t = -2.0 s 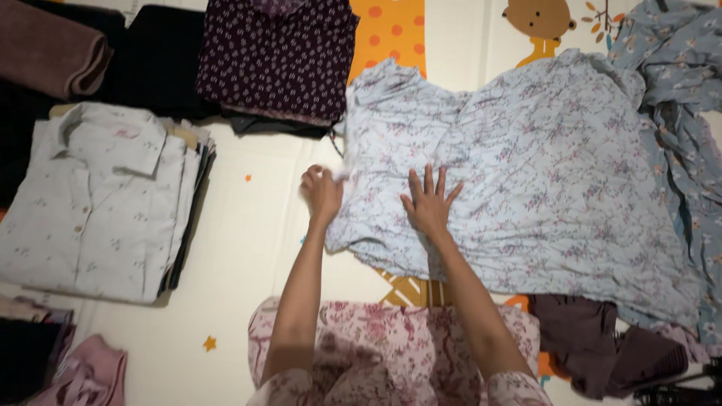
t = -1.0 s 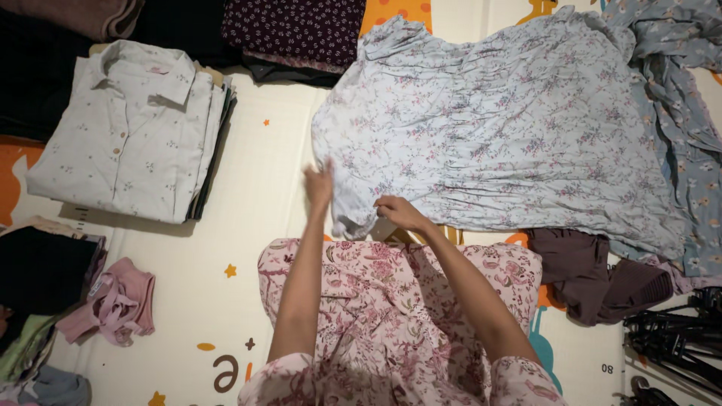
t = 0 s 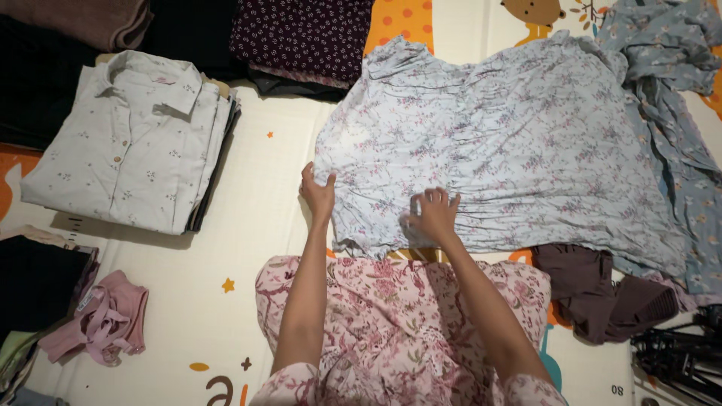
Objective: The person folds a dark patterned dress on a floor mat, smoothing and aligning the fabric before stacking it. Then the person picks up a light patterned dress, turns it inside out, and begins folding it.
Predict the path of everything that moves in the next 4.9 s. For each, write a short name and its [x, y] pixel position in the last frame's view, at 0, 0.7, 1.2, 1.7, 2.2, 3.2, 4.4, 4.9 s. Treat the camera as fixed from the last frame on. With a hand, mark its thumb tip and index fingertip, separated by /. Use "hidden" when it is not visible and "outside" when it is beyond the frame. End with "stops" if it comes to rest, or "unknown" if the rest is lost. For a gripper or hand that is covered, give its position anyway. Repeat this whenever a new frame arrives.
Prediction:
light blue floral dress: [491, 152] [509, 146] [491, 147] [493, 147] [491, 146] [477, 145] [472, 150] [472, 148]
left hand: [334, 177]/[311, 163] [361, 129]/[350, 123] [320, 112]/[315, 102] [329, 126]/[327, 125] [321, 138]/[304, 125] [373, 238]/[362, 228] [348, 236]/[341, 230] [327, 225]/[332, 222]
right hand: [405, 220]/[414, 198] [395, 161]/[412, 135] [397, 159]/[414, 137] [398, 157]/[415, 136] [396, 157]/[412, 139] [374, 244]/[380, 230] [403, 232]/[397, 229] [401, 240]/[390, 229]

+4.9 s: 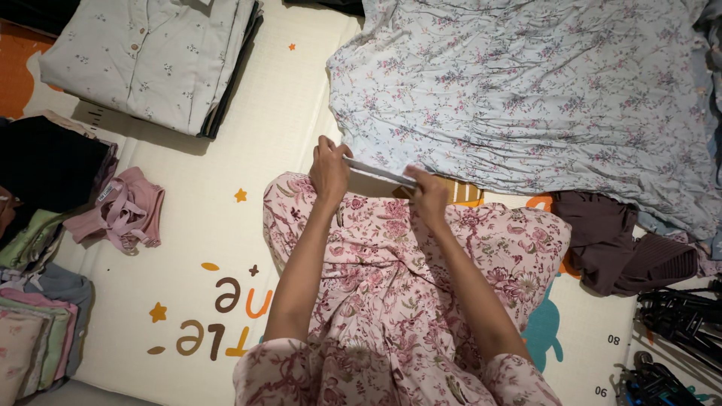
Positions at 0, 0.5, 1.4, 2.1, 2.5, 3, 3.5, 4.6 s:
light blue floral dress: [519, 85] [522, 87] [537, 76] [525, 69] [526, 70] [534, 68] [533, 71] [542, 75]
left hand: [340, 161]/[347, 158] [347, 136]/[341, 121] [347, 111]/[350, 116] [326, 68]/[328, 74] [353, 76]/[342, 78] [347, 79]/[334, 80] [349, 86]/[331, 89] [461, 103]/[442, 96]
right hand: [419, 185]/[408, 173] [383, 172]/[389, 160] [417, 138]/[401, 141] [442, 84]/[441, 79] [445, 86]/[444, 81] [430, 113]/[451, 101] [429, 120]/[441, 118] [502, 155]/[512, 147]

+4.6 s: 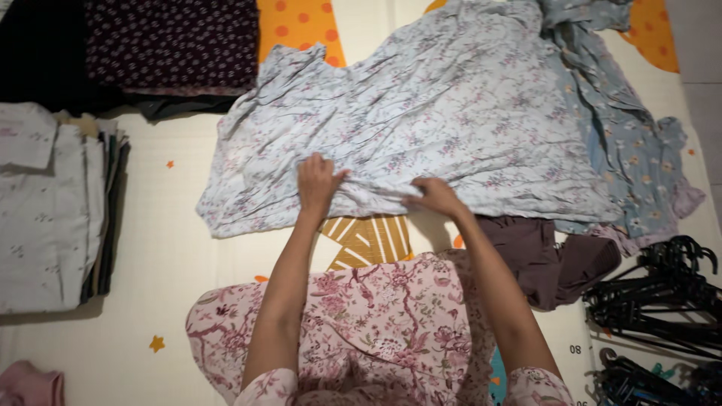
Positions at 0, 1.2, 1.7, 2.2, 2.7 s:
light blue floral dress: [406, 130] [407, 124] [406, 121] [400, 131] [389, 139]
left hand: [348, 172]/[330, 170] [469, 179]/[467, 169] [479, 182]/[468, 176] [482, 195]/[475, 191] [484, 209]/[475, 198]
right hand: [402, 204]/[409, 192] [485, 191]/[495, 175] [493, 184]/[495, 182] [531, 212]/[536, 203] [551, 218]/[549, 206]

